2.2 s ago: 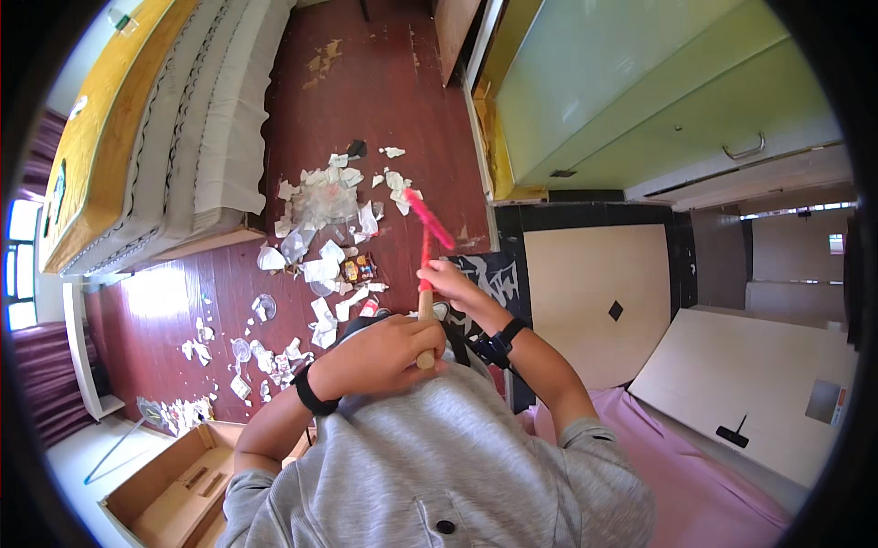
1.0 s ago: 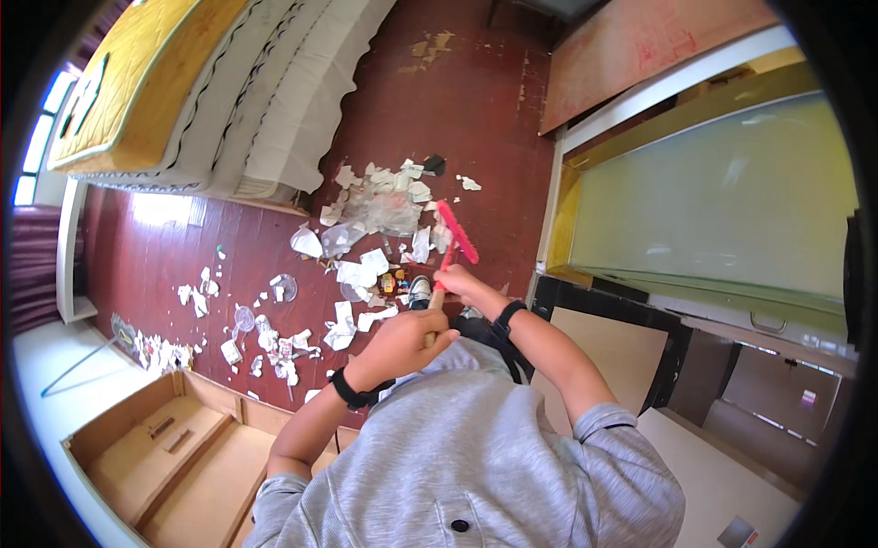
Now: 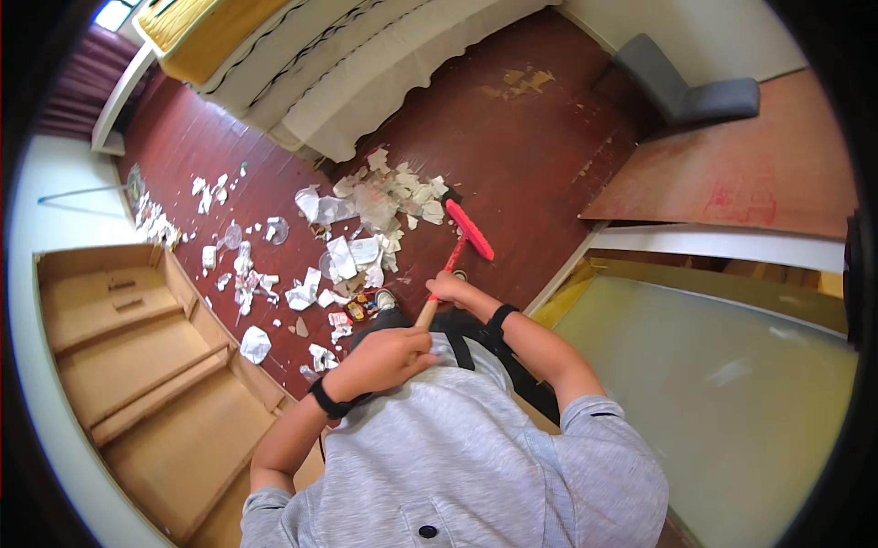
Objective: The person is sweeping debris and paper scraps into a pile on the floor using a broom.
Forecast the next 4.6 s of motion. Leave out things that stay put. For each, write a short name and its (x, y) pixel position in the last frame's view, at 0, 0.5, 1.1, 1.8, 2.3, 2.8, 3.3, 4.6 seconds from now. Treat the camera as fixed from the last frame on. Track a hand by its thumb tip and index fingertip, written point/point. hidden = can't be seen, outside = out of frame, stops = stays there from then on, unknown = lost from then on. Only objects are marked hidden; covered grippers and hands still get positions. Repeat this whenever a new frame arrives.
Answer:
red broom with wooden handle: (453, 258) (397, 251) (305, 221) (292, 171) (280, 181) (262, 184) (337, 243) (309, 307)
left hand: (434, 365)/(424, 356) (438, 368)/(414, 358) (279, 304)/(271, 299) (257, 227)/(255, 233) (244, 225)/(251, 241) (251, 248)/(242, 249) (280, 337)/(277, 325) (277, 369)/(280, 378)
right hand: (425, 283)/(430, 294) (400, 275)/(404, 286) (328, 247)/(331, 254) (323, 195)/(325, 202) (291, 220)/(301, 228) (293, 222)/(301, 226) (364, 271)/(368, 275) (313, 306)/(317, 317)

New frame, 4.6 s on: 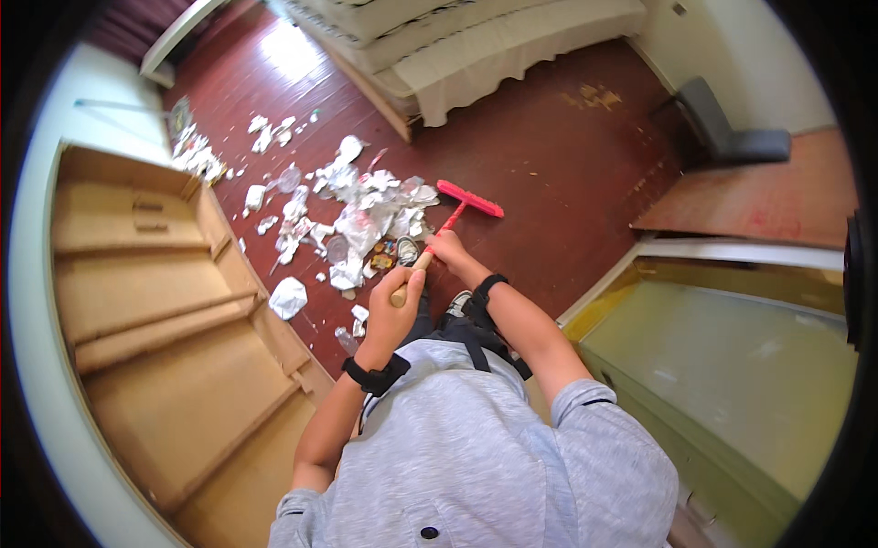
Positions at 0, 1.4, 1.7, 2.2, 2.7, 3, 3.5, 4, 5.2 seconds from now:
red broom with wooden handle: (447, 226) (365, 241) (343, 218) (512, 156) (579, 160) (498, 144) (513, 101) (651, 118) (698, 49)
left hand: (421, 276)/(415, 290) (390, 336)/(369, 330) (371, 314)/(352, 304) (515, 241)/(501, 225) (571, 202)/(562, 194) (545, 198)/(527, 184) (573, 133)/(563, 109) (654, 132)/(652, 119) (722, 58)/(718, 54)
right hand: (424, 238)/(426, 250) (377, 261)/(376, 267) (359, 246)/(358, 250) (489, 188)/(491, 193) (538, 187)/(542, 191) (456, 191)/(461, 196) (479, 145)/(483, 158) (614, 136)/(606, 148) (692, 64)/(688, 67)

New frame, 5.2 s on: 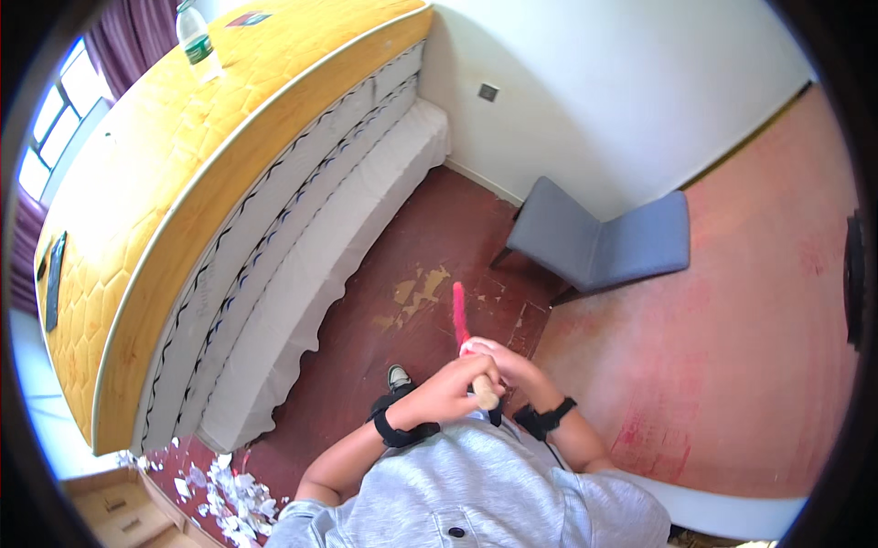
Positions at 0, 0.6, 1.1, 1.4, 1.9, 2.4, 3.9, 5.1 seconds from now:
red broom with wooden handle: (464, 337) (356, 364) (396, 543) (432, 546) (406, 535) outside outside outside
left hand: (498, 392)/(488, 385) (361, 421)/(368, 426) (434, 495)/(434, 510) (429, 536)/(433, 540) (374, 539)/(379, 538) outside outside outside
right hand: (467, 345)/(462, 355) (368, 417)/(373, 412) (412, 510)/(403, 516) (431, 515)/(436, 512) (416, 507)/(419, 500) (303, 536)/(301, 528) outside outside

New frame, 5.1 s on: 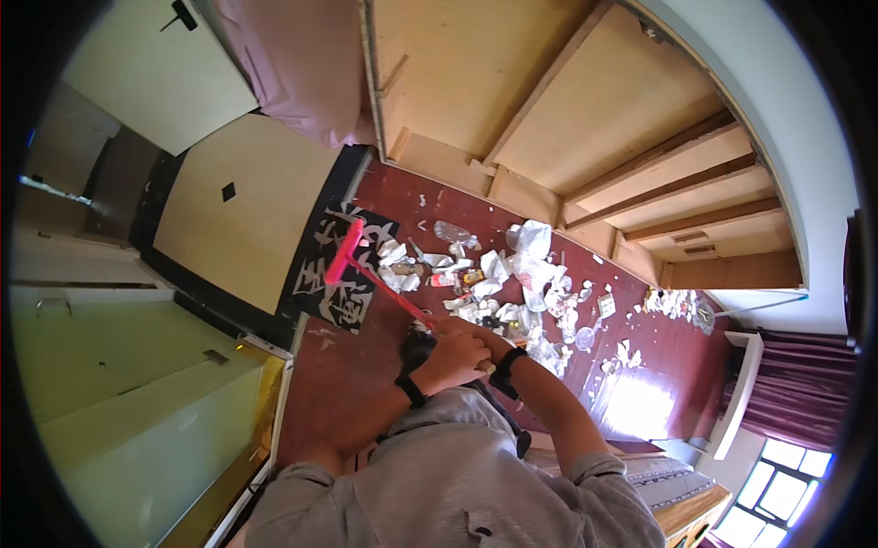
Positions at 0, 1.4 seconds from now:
red broom with wooden handle: (405, 303) (412, 329)
left hand: (485, 368)/(481, 362) (418, 350)/(411, 344)
right hand: (417, 316)/(402, 310) (464, 364)/(453, 358)

